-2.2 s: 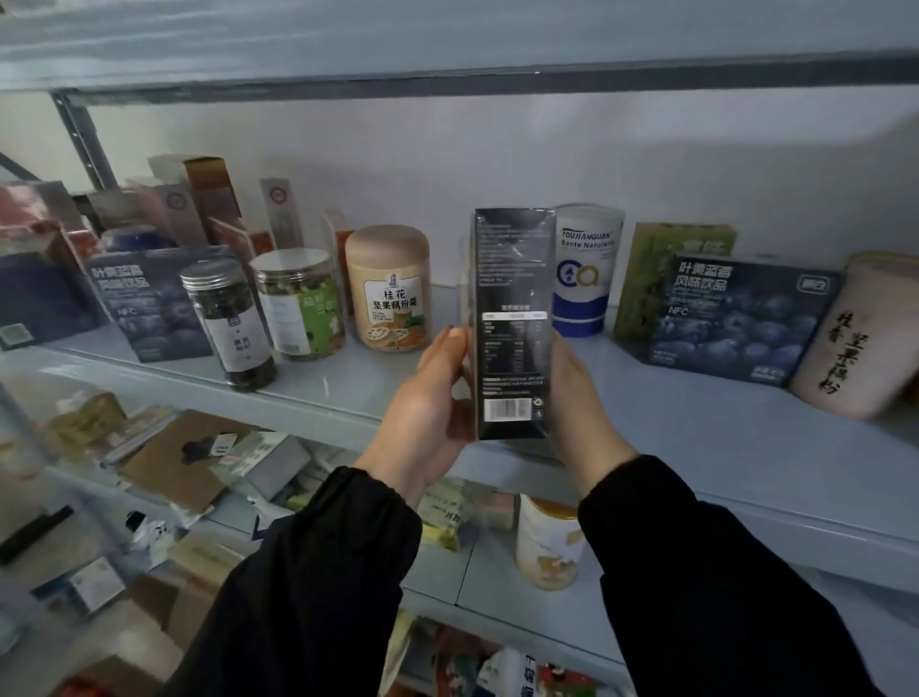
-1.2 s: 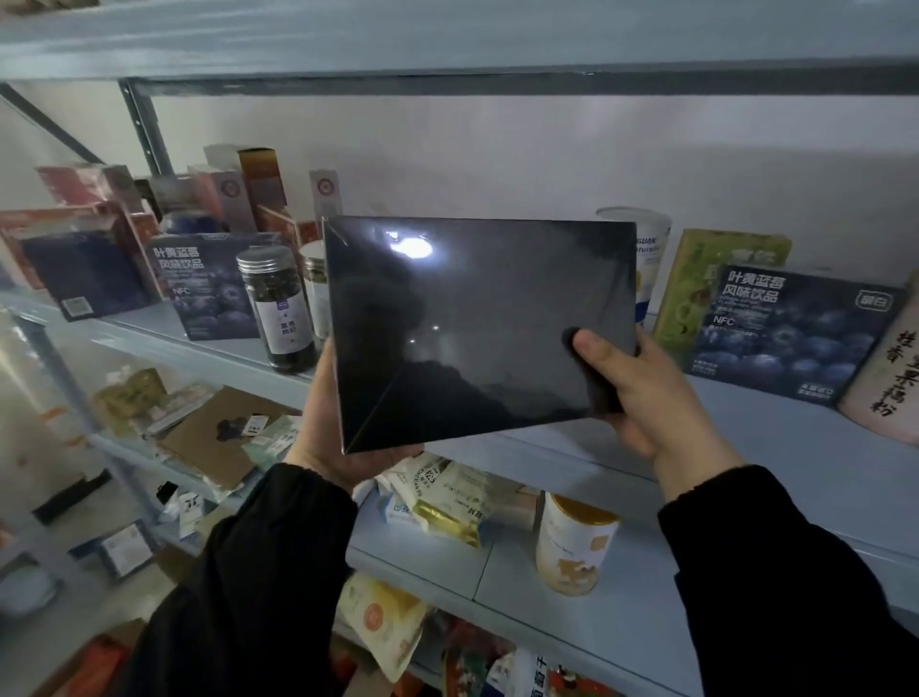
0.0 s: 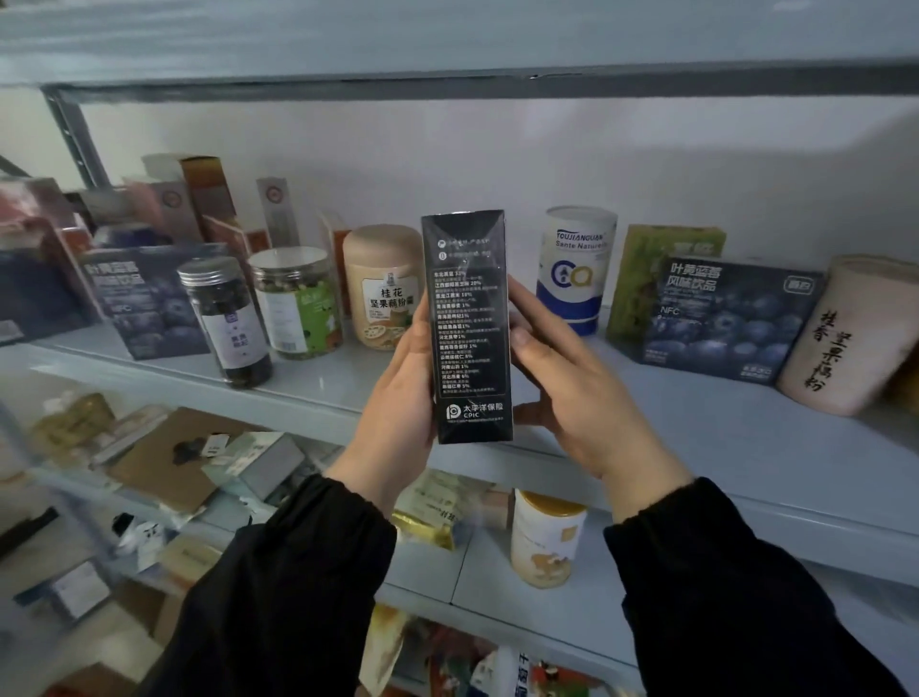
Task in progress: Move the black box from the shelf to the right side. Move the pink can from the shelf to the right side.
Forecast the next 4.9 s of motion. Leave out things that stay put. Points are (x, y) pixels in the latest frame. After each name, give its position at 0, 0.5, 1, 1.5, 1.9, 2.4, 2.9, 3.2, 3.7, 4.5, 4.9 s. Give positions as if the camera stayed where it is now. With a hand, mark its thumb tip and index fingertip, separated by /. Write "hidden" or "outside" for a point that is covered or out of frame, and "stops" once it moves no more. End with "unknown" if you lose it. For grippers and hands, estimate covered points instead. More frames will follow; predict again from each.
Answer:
black box with yellow walnut picture: (468, 326) (404, 335) (453, 357) (543, 334) (484, 292) (443, 266) (441, 255) (436, 240) stops
peach-pink can of lotus root powder: (383, 287) (383, 287) (383, 287) (383, 287) (383, 287) (383, 287) (383, 287) (381, 262) (412, 277) stops
left hand: (435, 317)/(453, 300) (463, 386)/(429, 324) (365, 388)/(369, 356) (451, 400)/(446, 378) (452, 396)/(456, 367) (456, 399)/(454, 353) (432, 388)/(417, 351) (417, 381)/(402, 348) (410, 377)/(384, 364) (383, 303)/(425, 305) (395, 297)/(429, 303)
right hand: (508, 326)/(502, 272) (456, 344)/(455, 281) (516, 364)/(555, 315) (576, 379)/(682, 285) (514, 326)/(559, 254) (506, 284)/(495, 225) (462, 293)/(470, 238) (377, 325)/(406, 276) (413, 319)/(448, 269) (479, 276)/(459, 279) (454, 286)/(457, 279)

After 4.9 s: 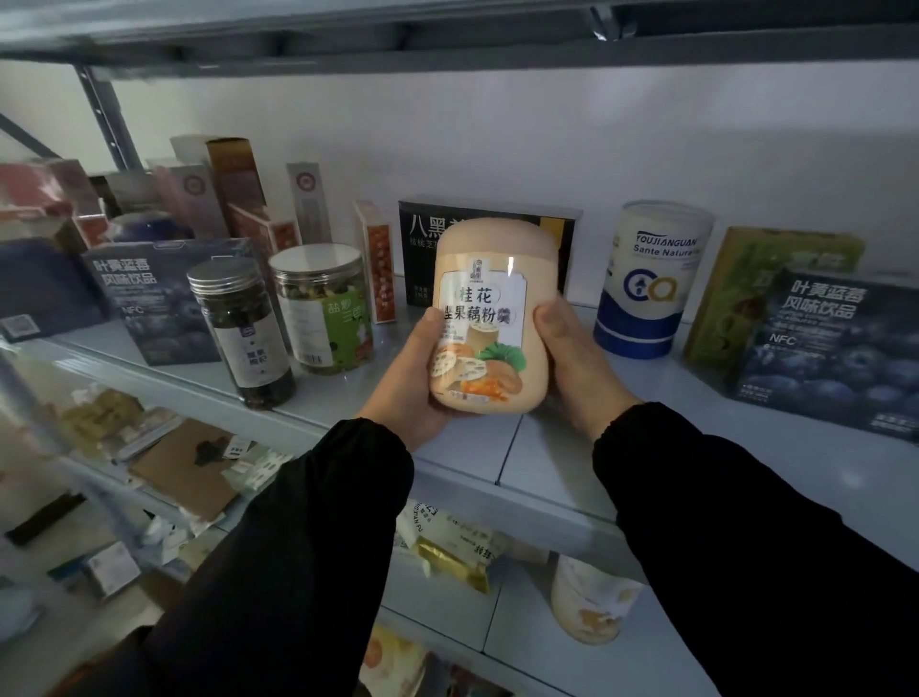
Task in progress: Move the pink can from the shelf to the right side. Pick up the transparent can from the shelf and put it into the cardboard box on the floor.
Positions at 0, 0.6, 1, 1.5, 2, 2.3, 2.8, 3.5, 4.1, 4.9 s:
peach-pink can of lotus root powder: (492, 316) (499, 314) (497, 315) (499, 321) (511, 327) (565, 344) (785, 380) (850, 389) (859, 398) (859, 398)
left hand: (440, 310)/(478, 316) (440, 306)/(473, 314) (438, 306)/(479, 314) (430, 308)/(480, 312) (465, 313)/(481, 315) (496, 355)/(511, 350) (569, 406)/(568, 399) (862, 554)/(798, 462) (492, 484)/(461, 428) (278, 363)/(247, 339)
right hand: (515, 302)/(513, 288) (505, 305)/(513, 282) (517, 293)/(531, 259) (552, 278)/(544, 256) (518, 293)/(550, 256) (547, 352)/(611, 267) (819, 410)/(876, 304) outside (596, 516)/(560, 452) (373, 407)/(372, 375)

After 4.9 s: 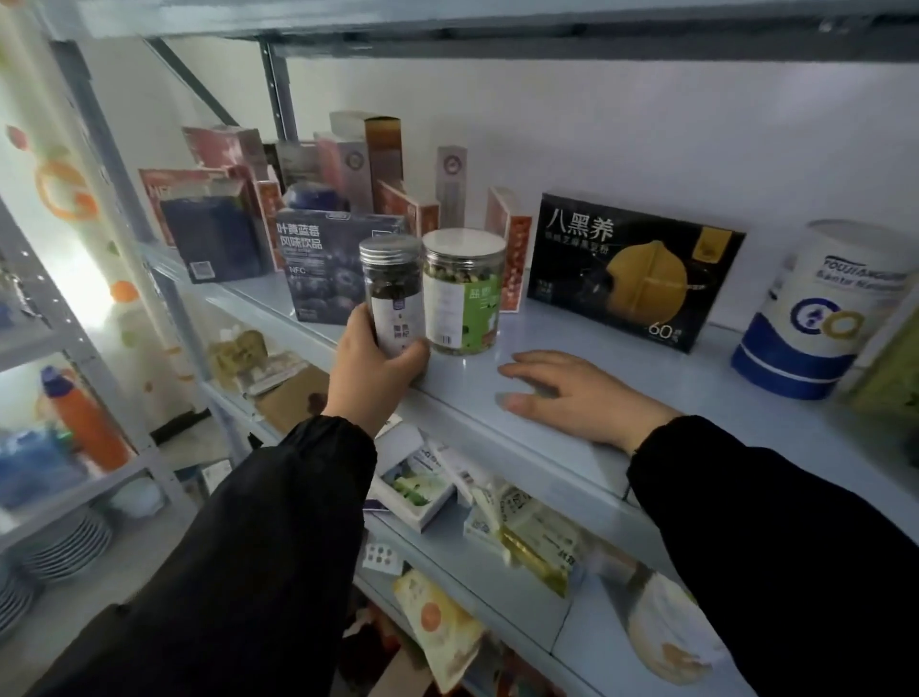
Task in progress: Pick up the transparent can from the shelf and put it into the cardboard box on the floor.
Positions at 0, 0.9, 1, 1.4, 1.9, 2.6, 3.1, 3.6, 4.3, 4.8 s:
slim transparent can with dark contents and white label: (395, 302) (639, 333) (638, 330) (646, 327) (628, 324) (631, 317) (609, 332) (295, 477) outside (32, 528)
left hand: (420, 339)/(395, 312) (642, 348)/(642, 352) (639, 348)/(641, 351) (635, 349)/(645, 356) (626, 342)/(638, 345) (631, 346)/(638, 341) (603, 367)/(605, 353) (266, 534)/(271, 509) outside outside
right hand: (502, 396)/(497, 363) (671, 373)/(683, 311) (670, 376)/(687, 315) (692, 374)/(709, 301) (674, 375)/(700, 298) (665, 371)/(677, 328) (651, 395)/(627, 347) (314, 555)/(296, 509) outside (56, 524)/(84, 506)

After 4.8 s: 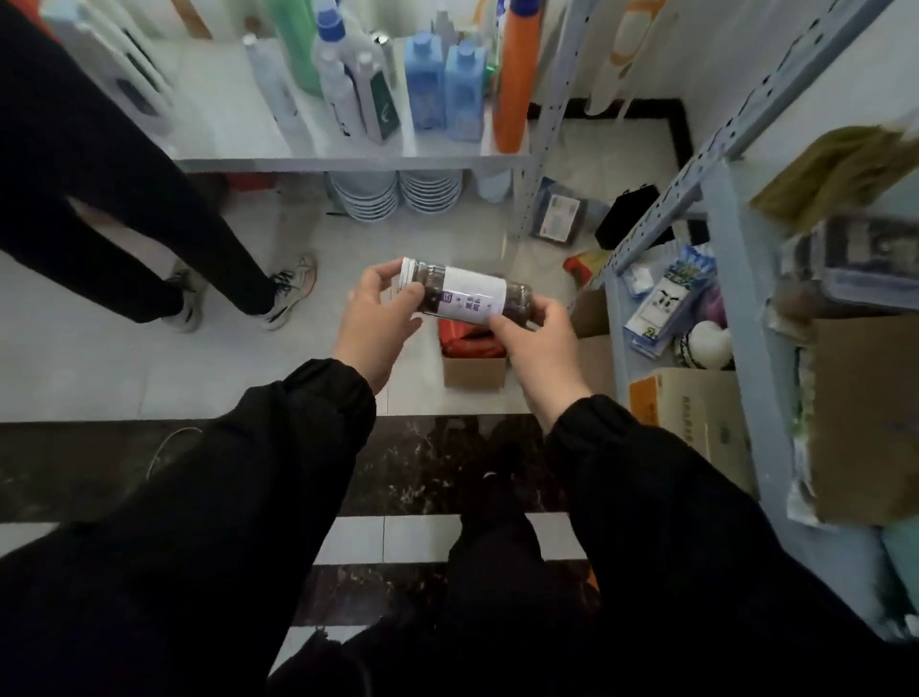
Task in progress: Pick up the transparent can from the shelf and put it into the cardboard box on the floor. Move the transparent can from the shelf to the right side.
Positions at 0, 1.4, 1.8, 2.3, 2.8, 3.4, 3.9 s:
left hand: (422, 284)/(413, 268) (455, 295)/(453, 283) (452, 299)/(448, 270) (455, 253)/(450, 211) outside outside unknown
right hand: (489, 312)/(517, 298) (472, 302)/(482, 280) (466, 301)/(471, 273) (476, 276)/(472, 230) outside outside unknown

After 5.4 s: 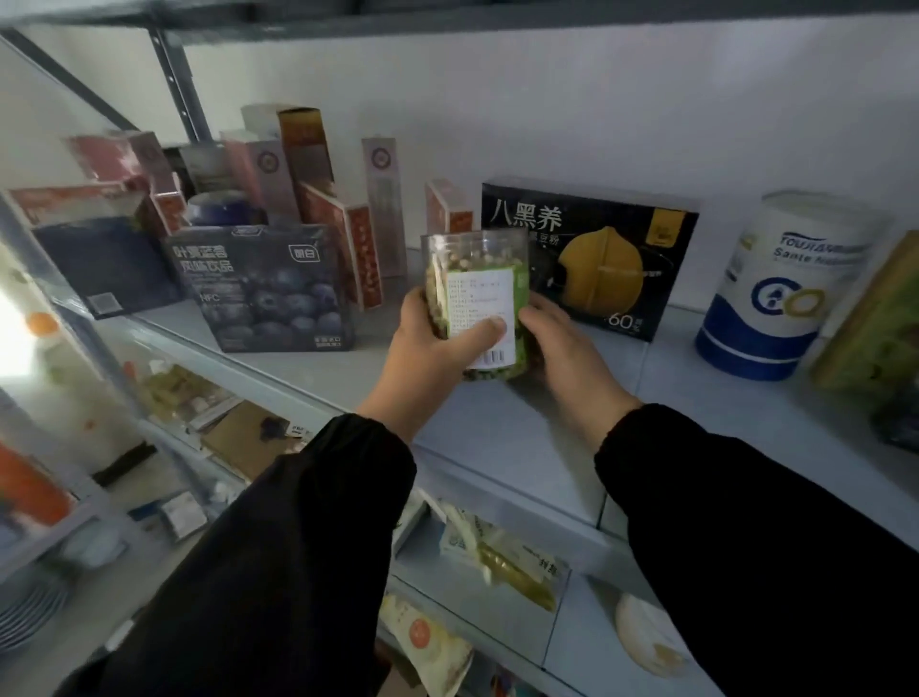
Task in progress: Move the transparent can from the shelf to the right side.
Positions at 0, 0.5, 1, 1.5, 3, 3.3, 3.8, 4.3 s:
wide transparent can of beans with green label: (478, 306) (499, 298) (503, 298) (512, 298) (506, 325) (511, 329) (507, 319) (520, 304)
left hand: (499, 319)/(455, 297) (445, 296)/(493, 298) (450, 293)/(490, 295) (464, 295)/(503, 294) (451, 284)/(519, 292) (468, 286)/(534, 302) (439, 288)/(483, 295) (479, 299)/(495, 298)
right hand: (514, 307)/(493, 294) (550, 293)/(500, 295) (549, 292)/(507, 294) (541, 287)/(546, 272) (569, 274)/(560, 259) (580, 281)/(561, 252) (547, 292)/(534, 256) (574, 268)/(556, 264)

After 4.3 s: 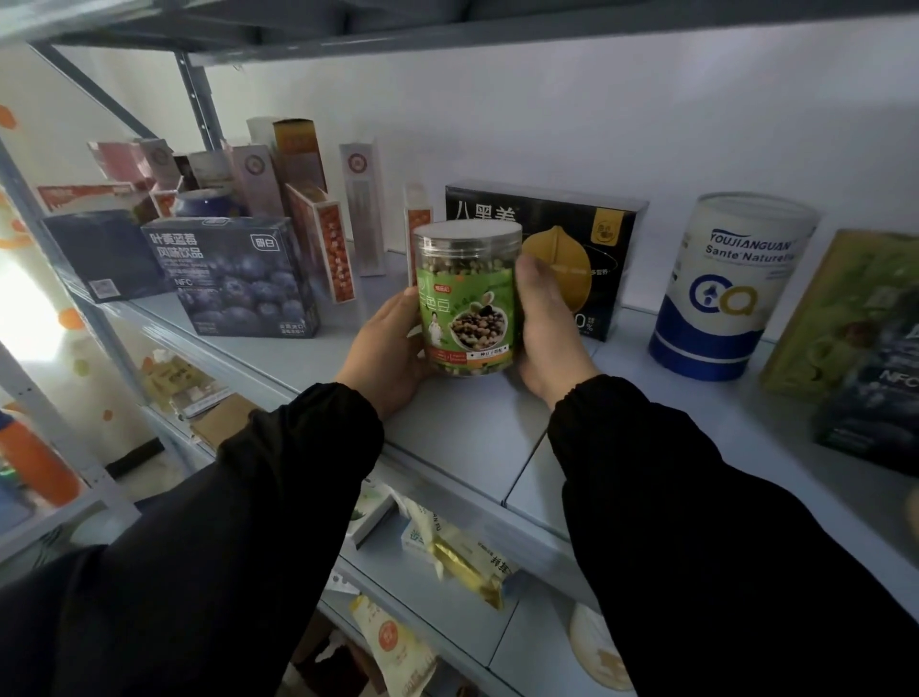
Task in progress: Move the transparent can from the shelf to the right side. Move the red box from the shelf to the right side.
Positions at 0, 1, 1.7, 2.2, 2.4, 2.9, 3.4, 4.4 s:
wide transparent can of beans with green label: (468, 297) (576, 350) (725, 369) (754, 371) stops
red NFC juice box: (416, 223) (416, 223) (416, 223) (416, 223) (416, 223) (416, 223) (396, 258) (437, 264)
left hand: (422, 289)/(442, 290) (504, 383)/(506, 357) (509, 402)/(530, 392) (444, 391)/(454, 361) (369, 383)/(376, 350) (366, 374)/(359, 366) (362, 371)/(361, 359) (430, 271)/(426, 263)
right hand: (500, 258)/(497, 258) (522, 370)/(640, 277) (697, 401)/(761, 301) (468, 425)/(496, 366) (430, 398)/(453, 362) (390, 295)/(441, 285) (414, 300)/(434, 279) (480, 267)/(509, 250)

